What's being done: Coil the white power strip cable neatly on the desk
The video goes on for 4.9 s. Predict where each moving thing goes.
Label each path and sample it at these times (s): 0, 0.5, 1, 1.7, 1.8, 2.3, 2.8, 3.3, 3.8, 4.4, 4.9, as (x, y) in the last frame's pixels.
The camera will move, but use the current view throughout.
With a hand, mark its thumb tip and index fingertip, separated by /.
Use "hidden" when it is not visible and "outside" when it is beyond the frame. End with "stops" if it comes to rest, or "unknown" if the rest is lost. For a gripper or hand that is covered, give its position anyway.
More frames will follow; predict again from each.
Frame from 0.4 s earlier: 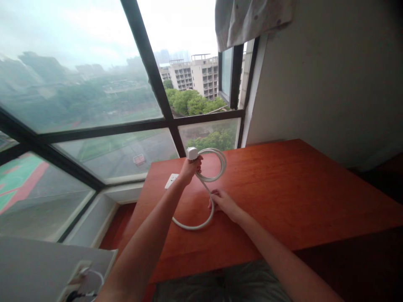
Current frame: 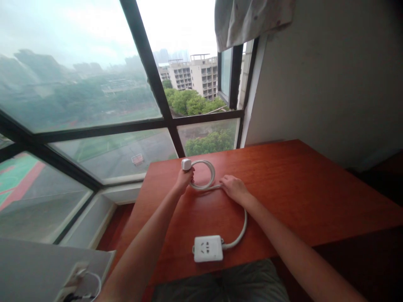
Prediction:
white power strip with cable: (207, 188) (205, 191) (206, 191) (206, 193) (207, 194) (215, 202) (215, 201) (212, 199) (208, 201) stops
left hand: (195, 171)/(194, 171) (189, 174)/(189, 175) (189, 180)/(190, 179) (186, 183)/(186, 185) (189, 185)/(189, 186) (202, 192)/(203, 196) (202, 193)/(204, 195) (201, 189)/(204, 188) (200, 188)/(204, 186) (198, 190)/(192, 189) (192, 198)/(188, 190)
right hand: (223, 185)/(221, 186) (243, 195)/(246, 196) (228, 172)/(228, 173) (272, 204)/(269, 186) (276, 184)/(278, 165) (207, 159)/(208, 153) (218, 164)/(219, 160) (222, 180)/(219, 179) (213, 186)/(213, 183) (220, 190)/(219, 185) (219, 188)/(216, 185)

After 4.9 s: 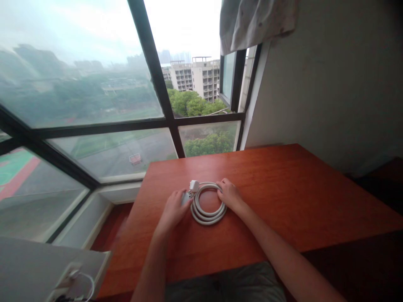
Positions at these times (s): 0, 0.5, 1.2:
white power strip with cable: (207, 203) (210, 203) (239, 187)
left hand: (191, 199)/(187, 191) (208, 223)/(194, 194) (236, 206)/(226, 176)
right hand: (219, 190)/(216, 186) (221, 189)/(218, 186) (251, 181)/(249, 174)

